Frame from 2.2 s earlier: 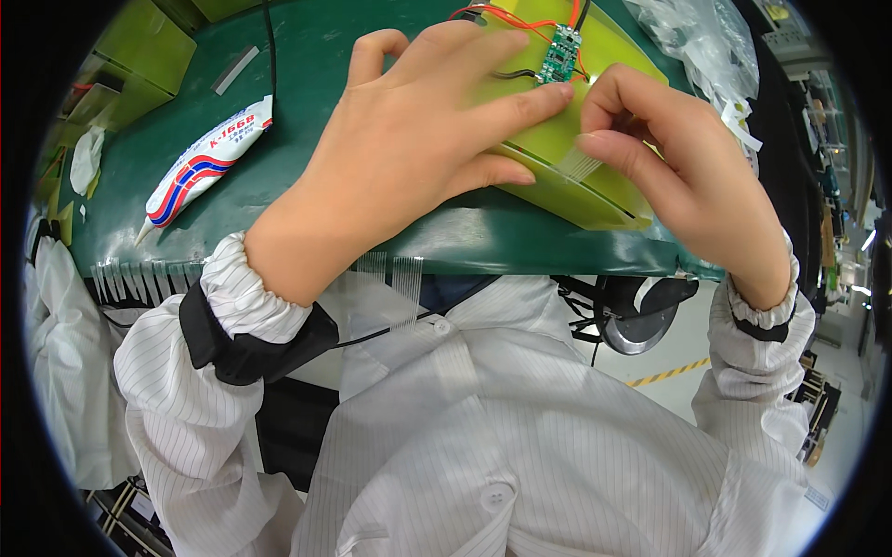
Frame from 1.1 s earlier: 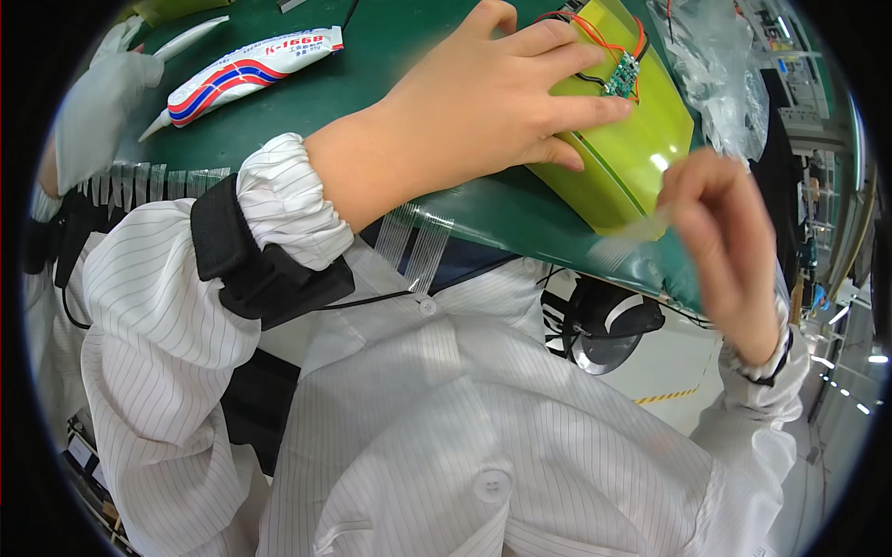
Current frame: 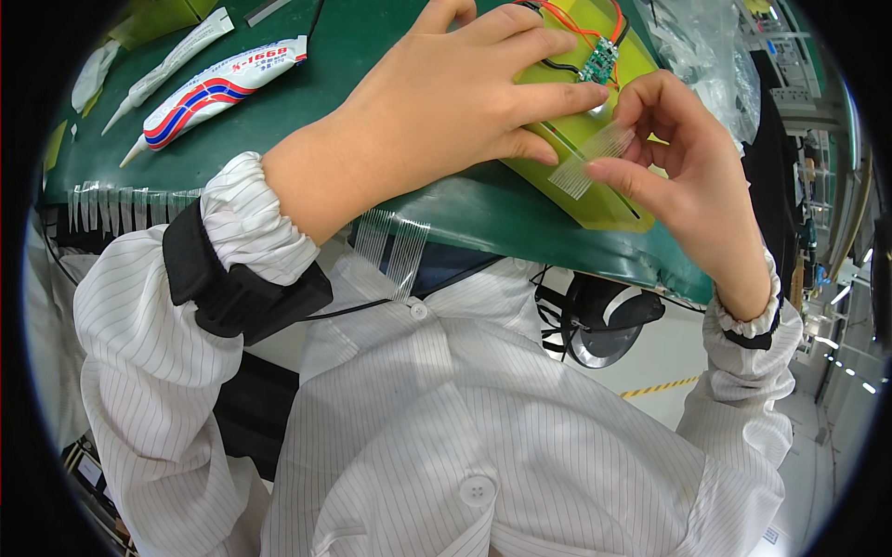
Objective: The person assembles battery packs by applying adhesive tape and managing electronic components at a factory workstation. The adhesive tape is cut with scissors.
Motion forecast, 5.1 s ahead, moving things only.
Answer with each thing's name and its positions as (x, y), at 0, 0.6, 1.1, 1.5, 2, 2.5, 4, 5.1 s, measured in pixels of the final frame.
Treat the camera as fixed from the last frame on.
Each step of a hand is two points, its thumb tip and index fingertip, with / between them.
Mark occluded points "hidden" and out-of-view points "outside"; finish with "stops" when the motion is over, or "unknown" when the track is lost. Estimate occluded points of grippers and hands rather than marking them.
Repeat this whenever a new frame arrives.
yellow-green battery pack with circuit board and wires: (588, 114) (589, 119) (591, 119) (593, 107) (601, 103) (603, 103) (546, 93) (563, 71)
clear filament tape strip: (590, 160) (589, 159) (600, 151) (601, 148) (595, 155) (588, 154) (527, 132) hidden
left hand: (529, 151)/(587, 97) (547, 157)/(606, 89) (547, 161)/(610, 88) (529, 162)/(584, 98) (517, 160)/(594, 103) (537, 171)/(578, 99) (591, 206)/(459, 142) (559, 174)/(524, 44)
right hand: (596, 173)/(618, 131) (581, 174)/(616, 133) (575, 165)/(622, 119) (583, 166)/(622, 115) (608, 139)/(614, 130) (602, 135)/(612, 135) (647, 71)/(614, 56) (664, 281)/(662, 246)

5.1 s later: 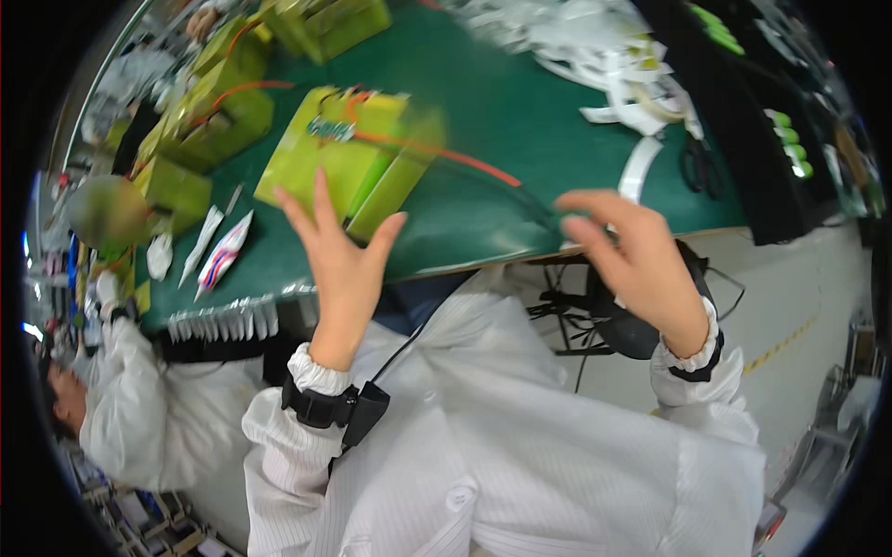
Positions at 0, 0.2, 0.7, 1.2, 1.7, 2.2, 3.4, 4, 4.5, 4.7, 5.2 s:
yellow-green battery pack with circuit board and wires: (348, 160) (344, 149) (356, 139) (345, 164) (350, 161) (352, 160) (346, 157) (355, 164) (354, 167) (354, 171) (355, 177)
left hand: (399, 217)/(316, 167) (398, 209)/(359, 172) (392, 189)/(360, 139) (360, 224)/(326, 171) (365, 227)/(330, 179) (373, 221)/(349, 181) (372, 215)/(362, 175) (366, 224)/(355, 185) (364, 225)/(353, 181) (363, 225)/(351, 181) (354, 224)/(349, 192)
right hand: (566, 247)/(557, 214) (639, 197)/(630, 164) (498, 56)/(491, 55) (390, 200)/(414, 134) (410, 236)/(448, 136) (424, 202)/(437, 119) (337, 114)/(324, 92) (452, 173)/(419, 141) (441, 171)/(415, 141) stops

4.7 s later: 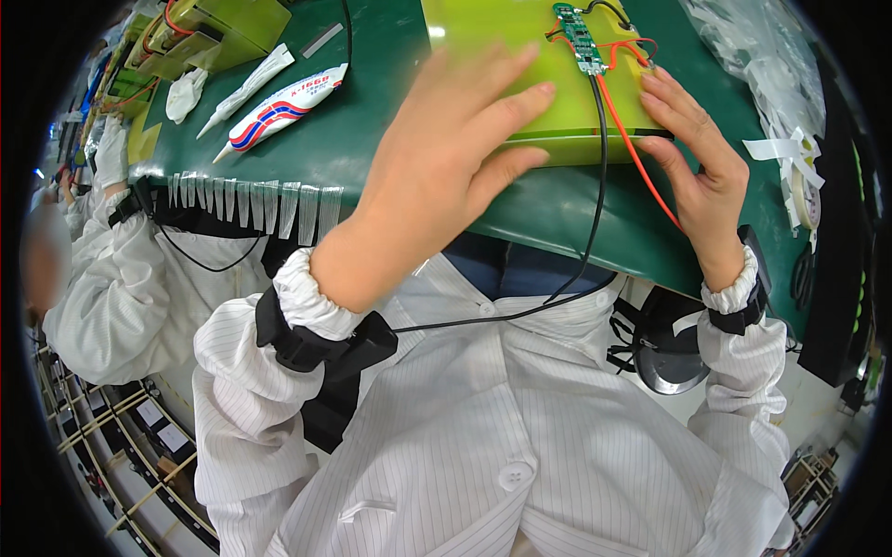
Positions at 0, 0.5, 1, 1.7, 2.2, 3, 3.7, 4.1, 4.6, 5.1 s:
yellow-green battery pack with circuit board and wires: (546, 77) (546, 86) (558, 101) (541, 71) (547, 69) (543, 66) (549, 60) stops
clear filament tape strip: hidden hidden (430, 245) (614, 336) (570, 132) (560, 135) (558, 142) (551, 138) (548, 126) (547, 130)
left hand: (526, 152)/(551, 90) (518, 146)/(541, 103) (521, 127)/(536, 92) (532, 146)/(548, 106) (531, 145)/(542, 95) (527, 150)/(529, 80) (526, 148)/(543, 108) (523, 147)/(537, 112) (519, 153)/(535, 106) (517, 161)/(533, 110)
right hand: (642, 136)/(643, 95) (651, 135)/(648, 96) (469, 270)/(470, 252) (584, 366)/(574, 388) (586, 119)/(587, 168) (568, 121)/(578, 169) (563, 130)/(569, 177) (558, 153)/(564, 180) (552, 146)/(562, 164) (544, 150)/(569, 169)

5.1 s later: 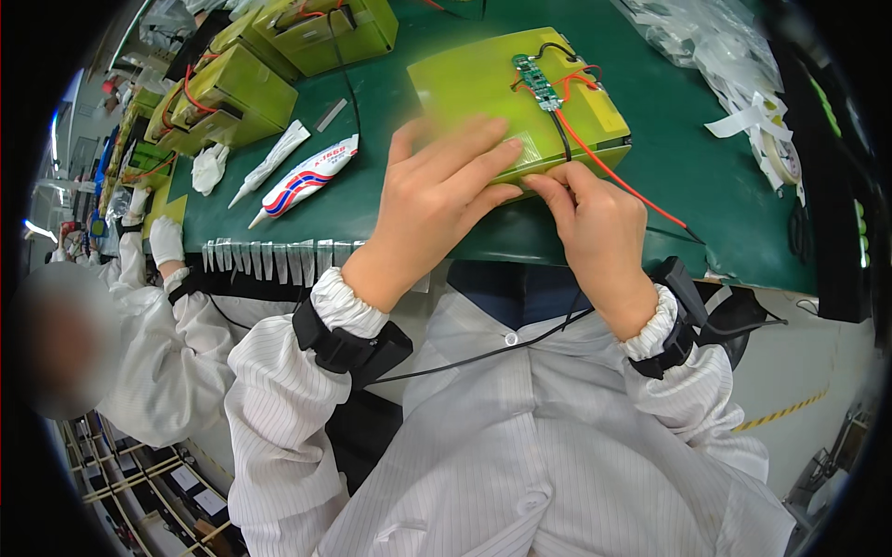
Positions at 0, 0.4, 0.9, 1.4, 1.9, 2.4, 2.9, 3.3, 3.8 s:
yellow-green battery pack with circuit board and wires: (519, 109) (519, 105) (515, 108) (522, 106) (523, 109) (586, 137) (602, 175) (610, 197) (571, 128)
clear filament tape strip: hidden hidden hidden hidden (482, 56) (577, 68) hidden hidden hidden
clear filament tape strip: (528, 162) (524, 144) (524, 152) (526, 159) (532, 159) hidden hidden hidden hidden
left hand: (509, 192)/(512, 147) (525, 203)/(506, 139) (494, 157)/(458, 115) (500, 155)/(467, 119) (509, 146)/(460, 114) (569, 246)/(535, 146) (578, 255)/(594, 214) (579, 257)/(585, 237) (550, 225)/(490, 114)
right hand: (529, 178)/(554, 190) (575, 196)/(610, 215) (647, 86)/(629, 93) (590, 114)/(573, 112) (605, 127)/(581, 114) (716, 159)/(701, 133) (698, 181)/(671, 145) (688, 240)/(687, 190) (695, 121)/(661, 79)

